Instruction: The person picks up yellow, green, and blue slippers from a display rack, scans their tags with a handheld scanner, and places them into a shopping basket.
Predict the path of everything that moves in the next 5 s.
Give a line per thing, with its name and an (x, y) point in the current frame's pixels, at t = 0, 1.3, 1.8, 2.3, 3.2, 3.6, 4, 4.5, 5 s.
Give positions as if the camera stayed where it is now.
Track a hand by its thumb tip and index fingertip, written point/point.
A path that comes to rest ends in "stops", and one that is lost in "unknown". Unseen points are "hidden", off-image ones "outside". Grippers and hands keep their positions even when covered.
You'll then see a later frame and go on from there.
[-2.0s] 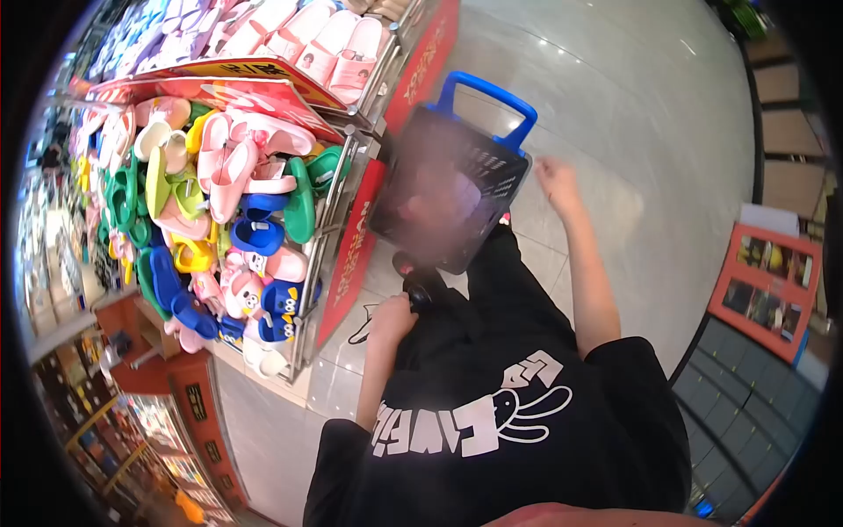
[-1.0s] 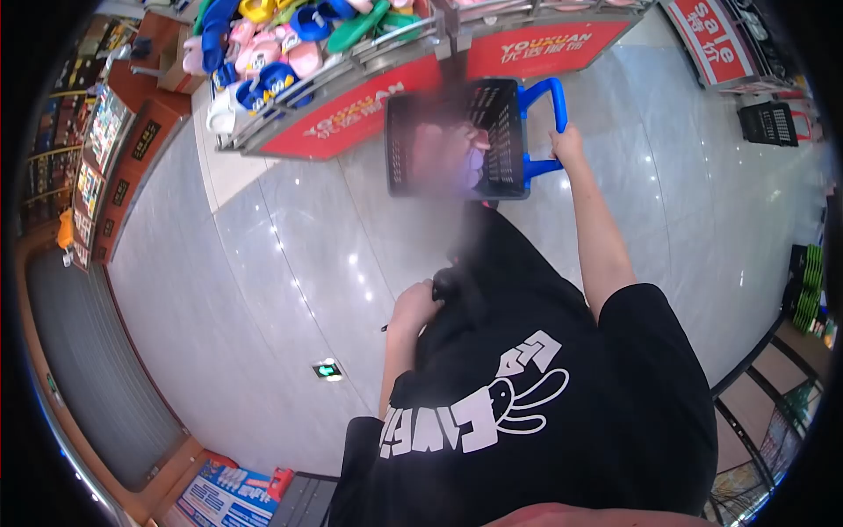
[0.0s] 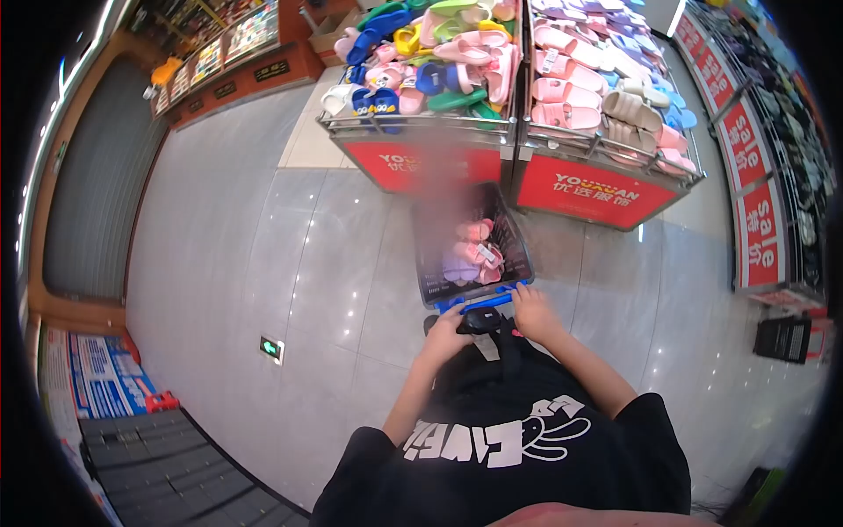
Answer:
black shopping basket with blue handle: (472, 248) (485, 278) (486, 276) (469, 267) (361, 221) (336, 198) (309, 186) (283, 165) (286, 125)
black handheld scanner: (481, 321) (525, 347) (527, 351) (517, 340) (396, 266) (357, 242) (332, 217) (284, 203) (266, 159)
left hand: (470, 339)/(469, 316) (516, 366)/(513, 348) (514, 362)/(513, 352) (503, 351)/(500, 338) (389, 280)/(388, 271) (352, 257)/(350, 250) (323, 229)/(327, 222) (276, 210)/(279, 206) (260, 164)/(262, 162)
right hand: (521, 307)/(519, 293) (538, 315)/(535, 313) (537, 316)/(534, 313) (516, 298)/(516, 298) (406, 232)/(407, 231) (372, 214)/(373, 213) (341, 188)/(343, 188) (298, 179)/(301, 179) (277, 146)/(280, 146)

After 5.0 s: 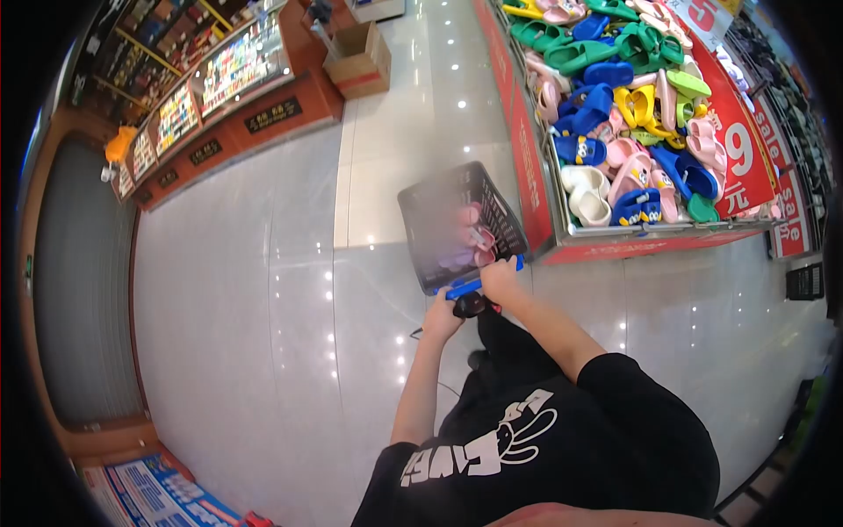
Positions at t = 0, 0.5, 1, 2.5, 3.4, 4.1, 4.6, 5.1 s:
black shopping basket with blue handle: (462, 229) (439, 148) (420, 88) (442, 30) (448, 14) (449, 6) (449, 6) (451, 15)
black handheld scanner: (470, 304) (432, 212) (401, 129) (402, 37) (380, 14) outside outside outside
left hand: (462, 317)/(456, 308) (425, 222)/(421, 213) (393, 131)/(397, 124) (390, 37)/(396, 38) (374, 13)/(375, 15) outside outside outside
right hand: (488, 279)/(489, 277) (450, 189)/(452, 191) (417, 114)/(423, 113) (456, 33)/(456, 36) (456, 21)/(456, 24) (429, 12)/(431, 15) (416, 1)/(417, 4) (424, 13)/(424, 17)

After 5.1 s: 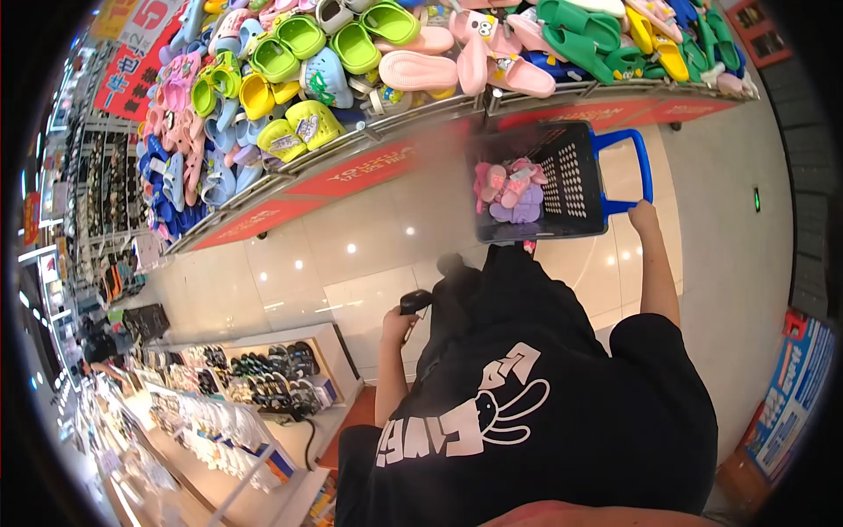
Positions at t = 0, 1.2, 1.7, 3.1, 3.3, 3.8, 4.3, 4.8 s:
black shopping basket with blue handle: (540, 182) (591, 185) (613, 186) (617, 152) stops
black handheld scanner: (415, 302) (510, 281) (510, 272) (499, 110) (487, 74) (492, 70) (512, 59) (510, 48)
left hand: (417, 318)/(411, 315) (510, 299)/(502, 293) (509, 290)/(501, 287) (499, 127)/(491, 127) (482, 87)/(477, 87) (485, 79)/(480, 78) (514, 69)/(504, 67) (515, 59)/(509, 60)
right hand: (632, 211)/(636, 210) (668, 193)/(669, 193) (688, 225)/(693, 226) (625, 173)/(623, 178) (594, 77)/(592, 82) outside outside outside

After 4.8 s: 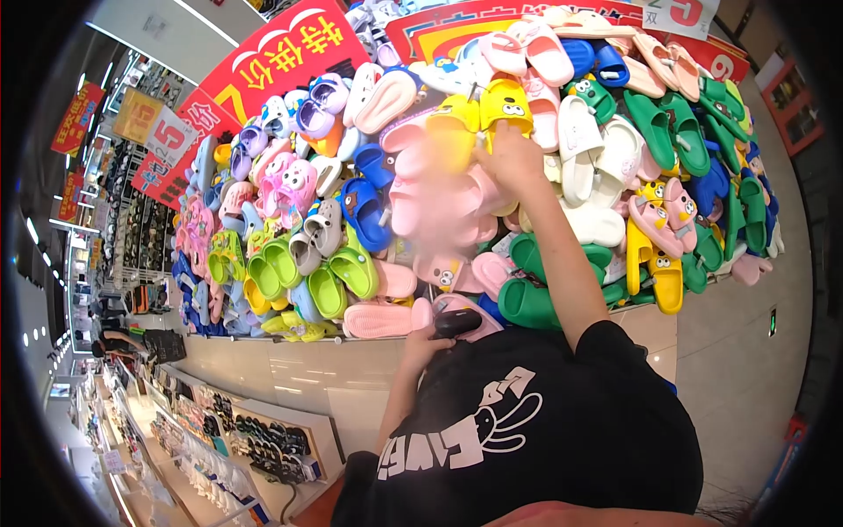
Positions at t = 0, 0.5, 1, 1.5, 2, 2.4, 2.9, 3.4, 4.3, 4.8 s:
pair of yellow cartoon slippers: (482, 121) (482, 120) (500, 142) (509, 145) (502, 144) (498, 144) (488, 135) (490, 130) (590, 150) (552, 253)
right hand: (481, 146)/(506, 127) (470, 128)/(493, 140) (516, 133)/(516, 149) (525, 135)/(525, 153) (503, 148)/(513, 159) (486, 146)/(507, 162) (470, 134)/(490, 144) (497, 137)/(504, 143) (574, 165)/(570, 174) (567, 294)/(576, 300)

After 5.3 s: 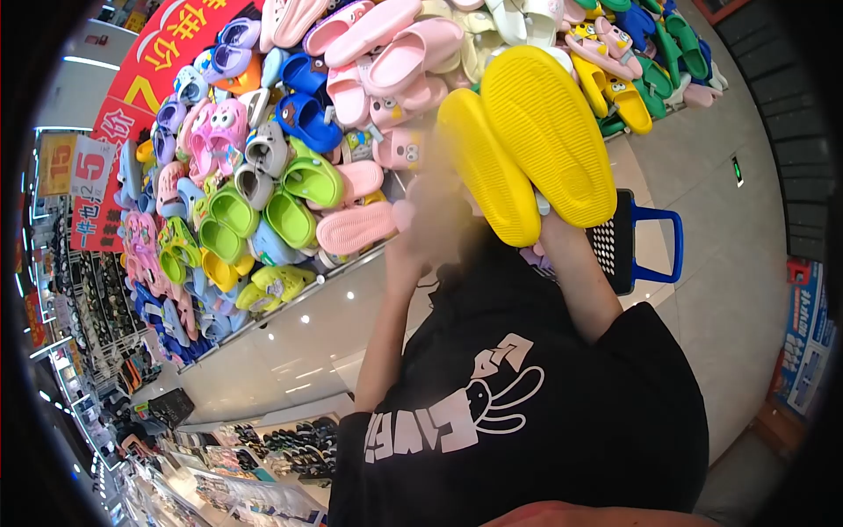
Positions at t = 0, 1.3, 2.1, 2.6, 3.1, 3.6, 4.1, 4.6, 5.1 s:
black handheld scanner: (441, 237) (466, 395) (482, 379) (486, 327) (518, 353) (522, 355) (528, 344) (481, 322) (387, 331)
pair of yellow cartoon slippers: (529, 148) (551, 214) (567, 222) (552, 303) (574, 278) (571, 236) (568, 230) stops
left hand: (432, 247)/(431, 236) (444, 415)/(438, 398) (459, 397)/(466, 372) (490, 344)/(481, 335) (517, 362)/(513, 346) (520, 361)/(517, 346) (524, 358)/(519, 345) (472, 337)/(469, 328) (382, 345)/(379, 340)
right hand: (554, 152)/(534, 158) (517, 274)/(507, 276) (530, 258)/(527, 261) (560, 302)/(560, 307) (582, 271)/(586, 273) (578, 248)/(580, 253) (586, 301)/(585, 305) (587, 283)/(584, 287) (442, 264)/(456, 246)

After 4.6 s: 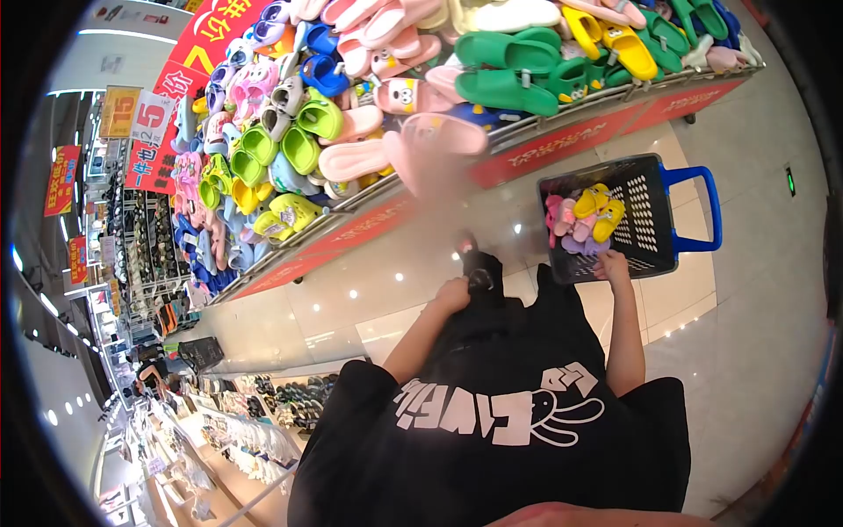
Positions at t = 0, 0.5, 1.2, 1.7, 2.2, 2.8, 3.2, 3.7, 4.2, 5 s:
black handheld scanner: (479, 279) (386, 276) (384, 279) (381, 271) (383, 263) hidden hidden hidden (422, 276) (499, 344)
pair of pink cartoon slippers: (429, 148) (429, 148) (414, 120) (418, 120) (432, 117) (426, 121) stops
left hand: (466, 293)/(466, 284) (378, 287)/(378, 283) (387, 289)/(382, 287) (383, 284)/(377, 283) (386, 272)/(380, 272) unknown
right hand: (597, 251)/(595, 256) (421, 193)/(442, 182) (386, 135)/(416, 136) (395, 142)/(415, 139) (400, 140)/(414, 138) (126, 373)/(113, 343) (188, 413)/(169, 417) (377, 216)/(383, 196) (596, 246)/(602, 244) (692, 209)/(695, 203)

